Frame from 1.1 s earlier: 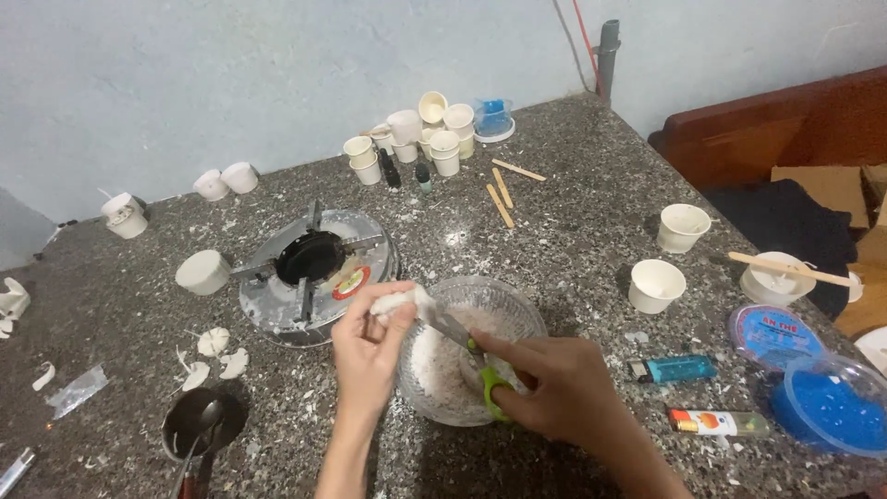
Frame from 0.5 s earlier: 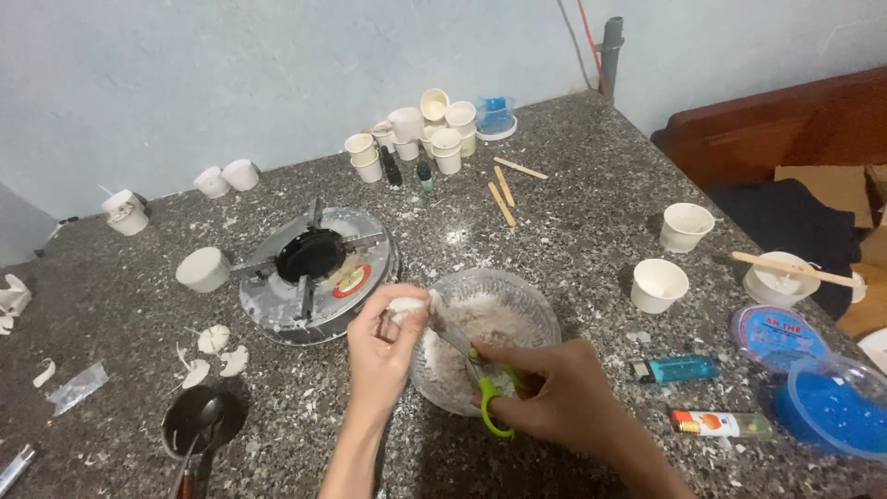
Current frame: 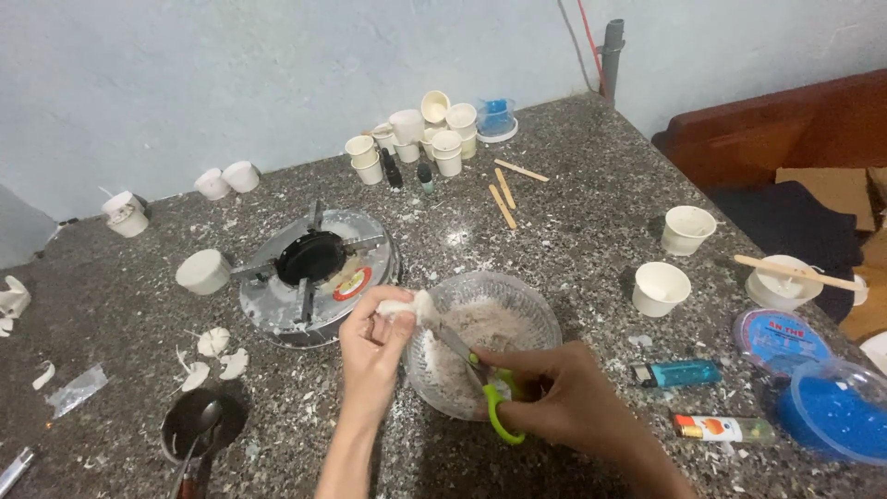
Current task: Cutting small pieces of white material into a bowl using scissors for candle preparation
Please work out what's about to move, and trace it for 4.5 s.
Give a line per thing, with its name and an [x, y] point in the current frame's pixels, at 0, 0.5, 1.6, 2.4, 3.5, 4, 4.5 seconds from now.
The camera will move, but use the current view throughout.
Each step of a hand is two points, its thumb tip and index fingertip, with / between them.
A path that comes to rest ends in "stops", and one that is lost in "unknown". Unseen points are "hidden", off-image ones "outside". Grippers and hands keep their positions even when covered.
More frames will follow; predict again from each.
green-handled scissors: [482, 371] [483, 370] [541, 293] [492, 354] [499, 338] [496, 350] [493, 355]
left hand: [411, 314]/[415, 302] [414, 307]/[412, 298] [433, 326]/[412, 310] [425, 324]/[408, 295] [419, 315]/[410, 282] [408, 310]/[394, 282] [419, 324]/[413, 305]
right hand: [490, 408]/[469, 356] [488, 407]/[469, 350] [539, 317]/[541, 285] [497, 385]/[490, 333] [510, 351]/[498, 319] [502, 380]/[496, 328] [495, 388]/[488, 340]

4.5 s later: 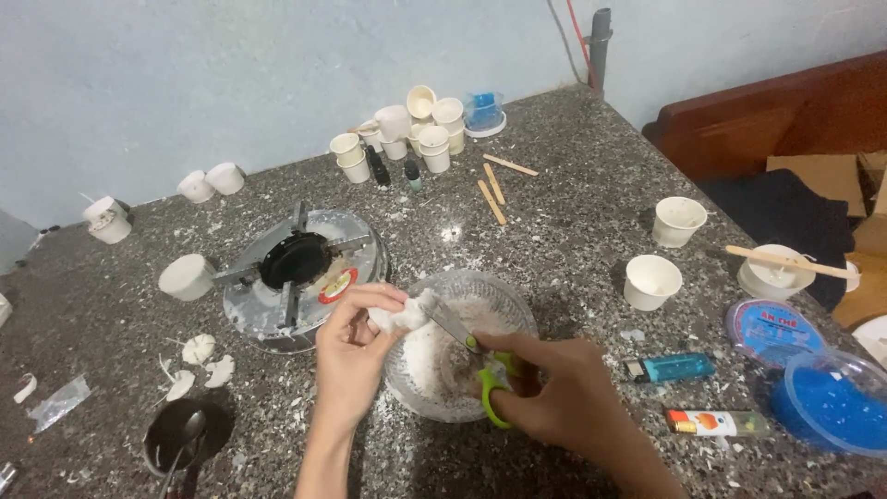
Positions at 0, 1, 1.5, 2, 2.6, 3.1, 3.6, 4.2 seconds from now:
white wax chunk: [405, 312] [386, 304] [409, 306] [419, 299] [412, 287] [410, 292] [408, 287] [423, 290]
left hand: [406, 326]/[399, 307] [375, 302]/[400, 293] [413, 320]/[424, 296] [408, 307]/[413, 285] [411, 312]/[399, 269] [407, 318]/[395, 279] [404, 309]/[403, 272] [416, 321]/[411, 286]
right hand: [485, 390]/[476, 340] [471, 408]/[470, 349] [492, 377]/[482, 328] [476, 401]/[473, 352] [489, 390]/[482, 342] [495, 382]/[483, 336] [480, 392]/[481, 336] [490, 387]/[486, 338]

